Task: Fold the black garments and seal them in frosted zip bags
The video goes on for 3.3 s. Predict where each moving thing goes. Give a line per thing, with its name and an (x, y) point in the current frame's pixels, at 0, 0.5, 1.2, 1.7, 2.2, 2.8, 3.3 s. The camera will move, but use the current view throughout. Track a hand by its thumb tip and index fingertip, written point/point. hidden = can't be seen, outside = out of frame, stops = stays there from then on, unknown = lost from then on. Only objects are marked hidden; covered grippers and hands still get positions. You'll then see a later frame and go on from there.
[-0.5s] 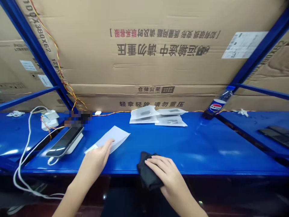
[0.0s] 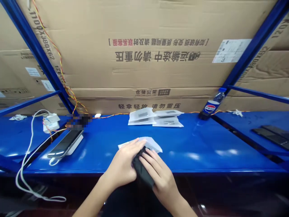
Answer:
frosted zip bag: (144, 145) (140, 143) (148, 153) (143, 153) (139, 157) (112, 131) (113, 122)
left hand: (136, 163)/(149, 143) (130, 156)/(145, 146) (126, 164)/(133, 156) (131, 166)/(137, 165) (119, 169)/(125, 175) (103, 153)/(101, 144) (114, 157)/(114, 151)
right hand: (152, 171)/(139, 160) (137, 152)/(132, 146) (140, 173)/(137, 167) (150, 166)/(146, 156) (152, 172)/(145, 175) (122, 132)/(115, 127) (121, 147)/(120, 133)

